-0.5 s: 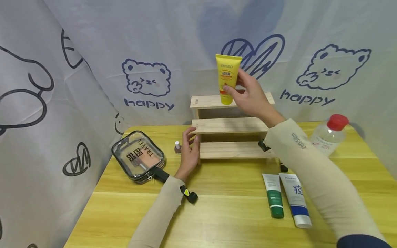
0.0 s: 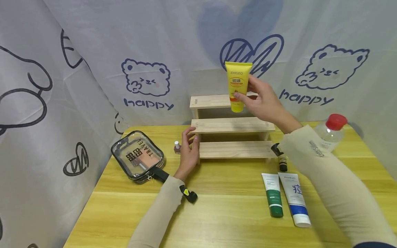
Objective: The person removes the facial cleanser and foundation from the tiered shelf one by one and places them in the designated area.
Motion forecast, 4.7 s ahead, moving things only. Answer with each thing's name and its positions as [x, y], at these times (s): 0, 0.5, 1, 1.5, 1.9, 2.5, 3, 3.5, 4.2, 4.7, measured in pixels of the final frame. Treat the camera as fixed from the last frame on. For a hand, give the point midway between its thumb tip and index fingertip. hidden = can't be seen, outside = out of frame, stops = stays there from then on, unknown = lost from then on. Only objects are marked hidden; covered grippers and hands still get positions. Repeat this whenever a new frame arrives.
yellow facial cleanser tube: [238, 86] [252, 97] [267, 110] [278, 122] [286, 136] [301, 161] [310, 181] [317, 195] [318, 198] [314, 197]
right hand: [231, 91] [244, 101] [257, 112] [268, 122] [276, 136] [290, 154] [301, 171] [304, 183] [310, 183] [306, 183]

